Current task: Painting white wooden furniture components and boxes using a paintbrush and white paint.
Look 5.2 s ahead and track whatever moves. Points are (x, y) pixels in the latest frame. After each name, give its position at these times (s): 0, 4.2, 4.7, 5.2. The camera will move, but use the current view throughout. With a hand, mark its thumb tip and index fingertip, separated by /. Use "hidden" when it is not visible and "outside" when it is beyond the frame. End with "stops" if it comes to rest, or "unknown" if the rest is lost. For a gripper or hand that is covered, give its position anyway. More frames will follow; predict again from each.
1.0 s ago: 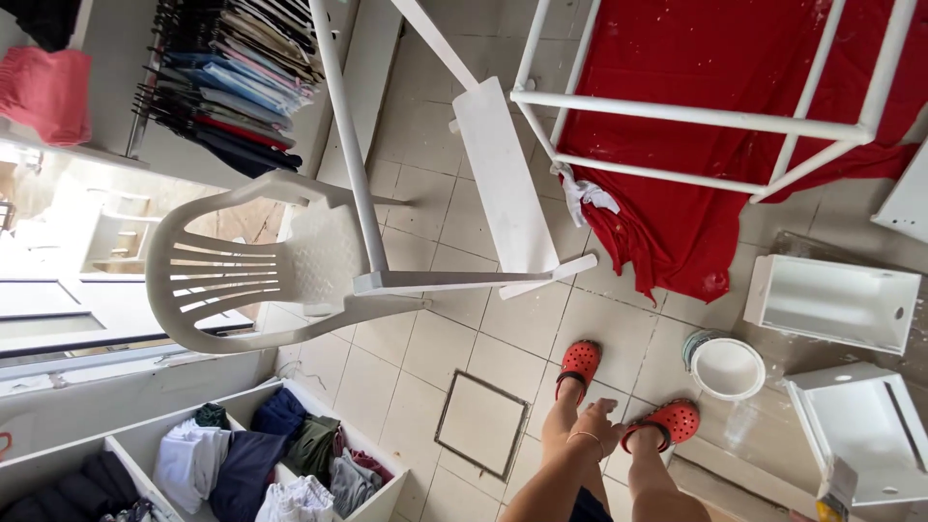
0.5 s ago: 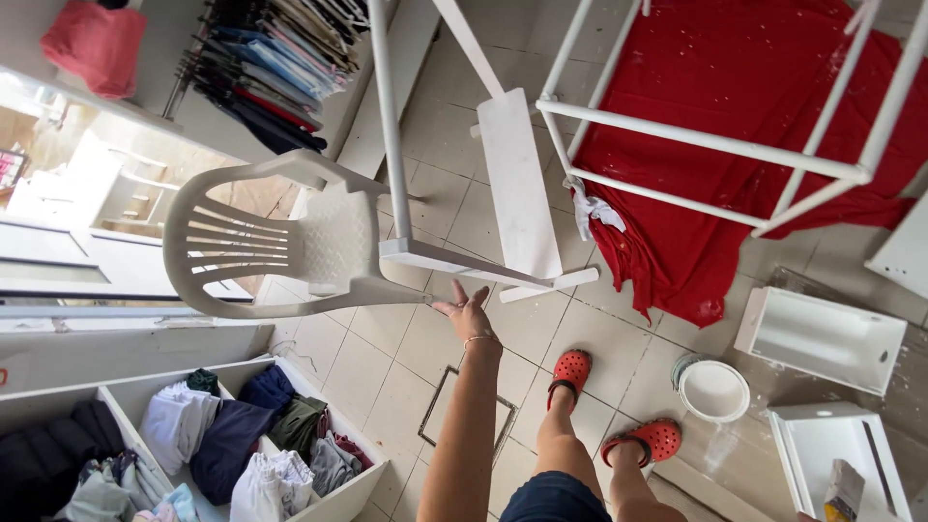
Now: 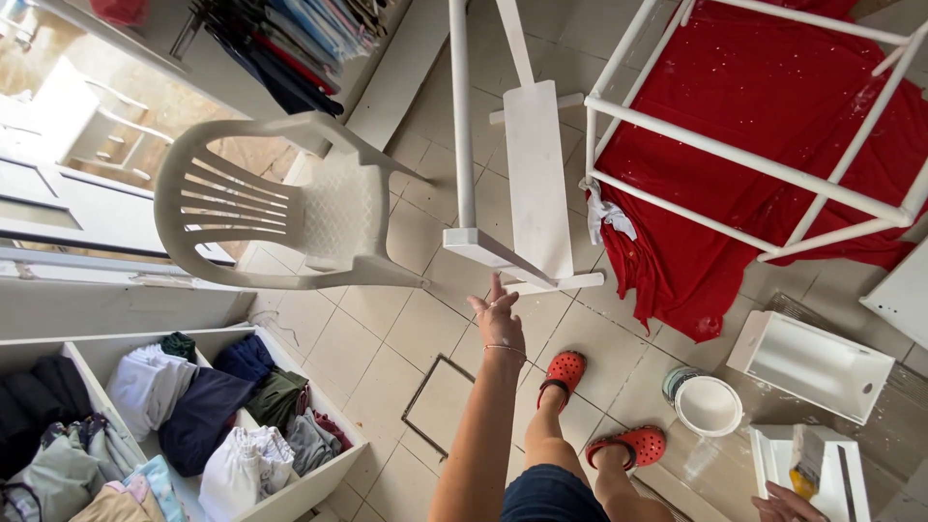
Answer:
paintbrush with yellow handle: (803, 471) (717, 445) (724, 464) (571, 383)
right hand: (789, 508)/(765, 484) (706, 471)/(721, 462) (720, 469)/(707, 462) (570, 391)/(556, 389)

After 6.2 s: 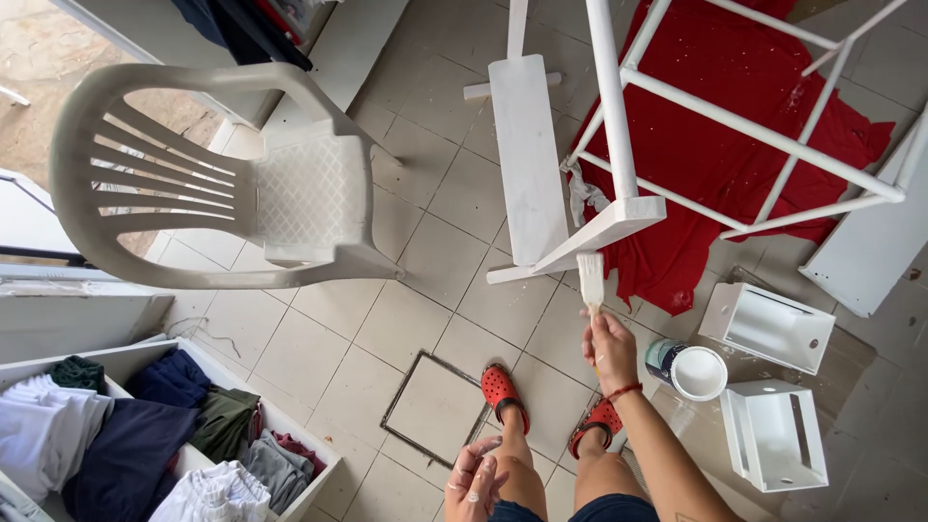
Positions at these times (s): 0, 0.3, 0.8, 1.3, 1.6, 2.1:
paintbrush with yellow handle: (593, 302) (623, 289) (607, 288) (683, 302) (607, 287) (630, 289)
left hand: (490, 458)/(500, 443) (480, 440)/(491, 425) (467, 452)/(475, 439) (483, 433)/(492, 420) (466, 447)/(473, 433) (463, 444)/(473, 426)
right hand: (596, 316)/(579, 312) (623, 307)/(607, 298) (605, 302)/(591, 297) (682, 326)/(649, 307) (602, 304)/(590, 295) (630, 306)/(608, 296)

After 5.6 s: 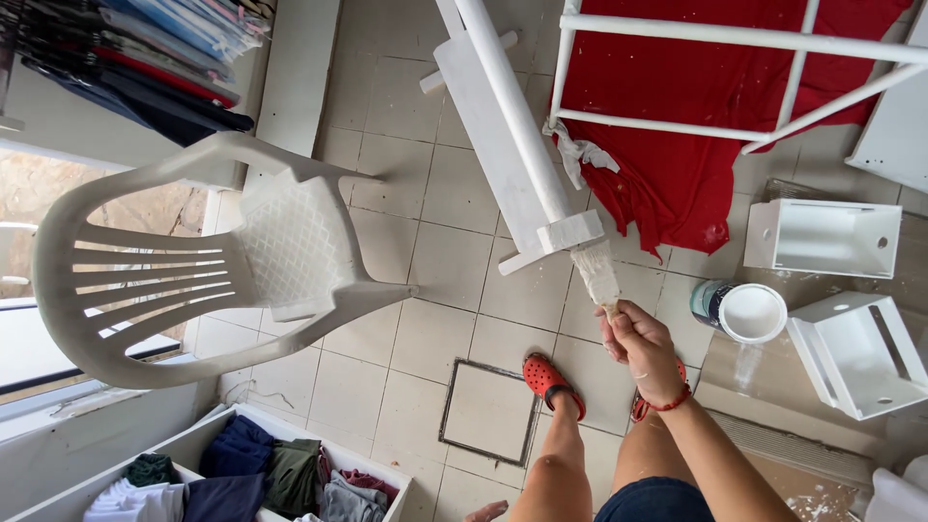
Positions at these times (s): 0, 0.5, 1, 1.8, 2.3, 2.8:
paintbrush with yellow handle: (606, 297) (576, 285) (649, 312) (659, 269) (627, 337) (569, 348)
right hand: (616, 312)/(597, 312) (579, 292)/(573, 301) (670, 351)/(632, 337) (687, 328)/(691, 266) (653, 388)/(642, 341) (577, 378)/(567, 374)

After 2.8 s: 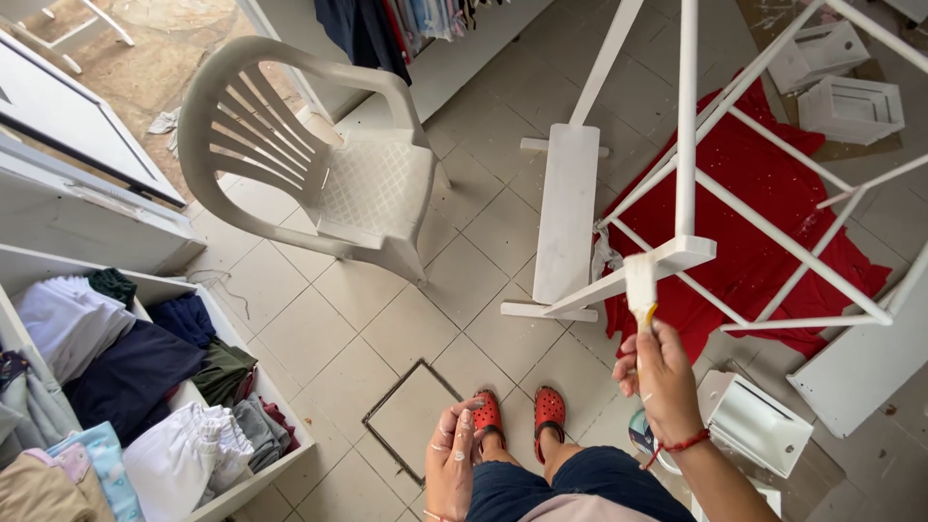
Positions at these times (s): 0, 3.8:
paintbrush with yellow handle: (644, 313) (713, 422)
right hand: (641, 332)/(629, 332) (728, 463)/(715, 441)

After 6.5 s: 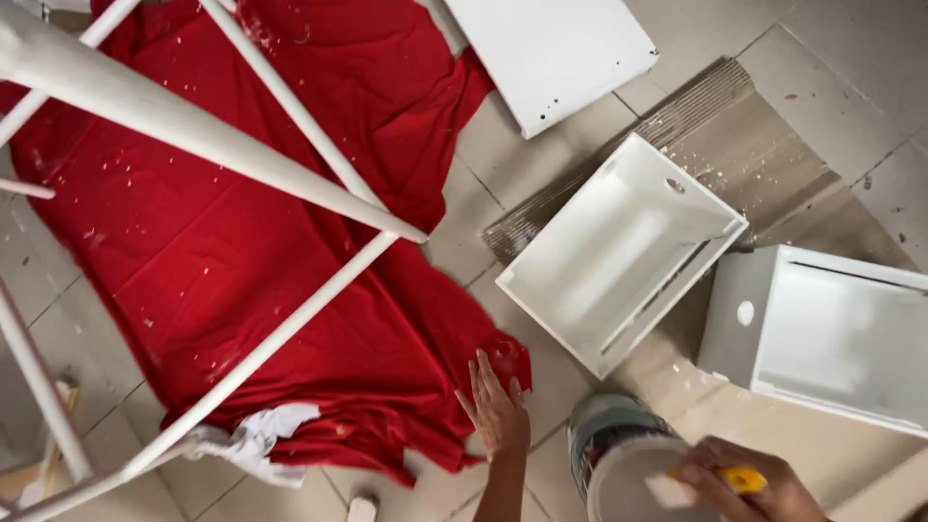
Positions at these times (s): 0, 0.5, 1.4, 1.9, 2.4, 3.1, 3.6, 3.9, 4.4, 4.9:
paintbrush with yellow handle: (703, 483) (745, 499) outside outside (800, 379) (564, 138) (552, 140) (554, 136) (548, 134) (569, 133)
left hand: (513, 380)/(478, 355) (526, 382)/(503, 355) (527, 385)/(502, 361) (527, 385)/(500, 362) (527, 371)/(460, 360) (548, 406)/(464, 357) stops

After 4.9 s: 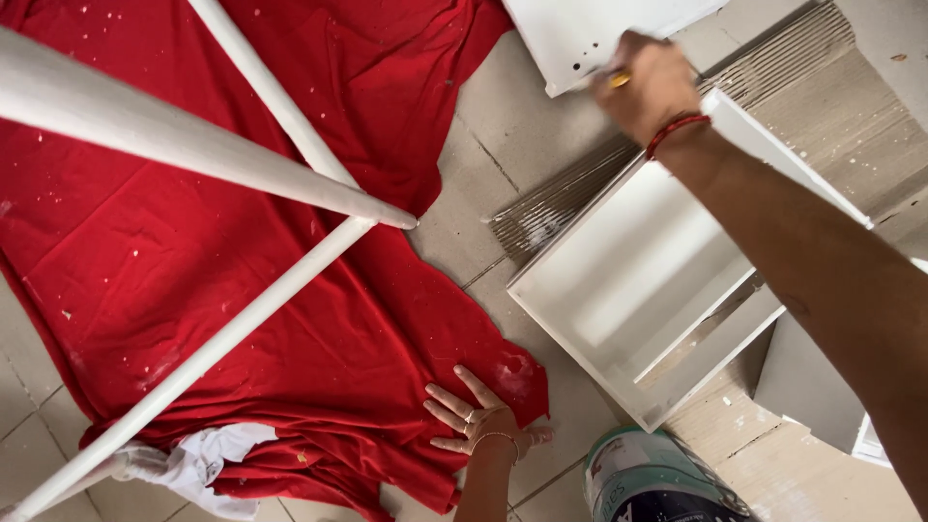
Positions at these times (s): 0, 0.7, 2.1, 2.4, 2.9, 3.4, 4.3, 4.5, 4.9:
paintbrush with yellow handle: (609, 81) outside (670, 38) (606, 64) (889, 75) outside outside (847, 463) (854, 466)
right hand: (609, 81)/(610, 82) (734, 0)/outside outside (635, 13)/(673, 12) (920, 75)/(893, 130) outside outside (850, 480)/(863, 484) (860, 476)/(862, 471)

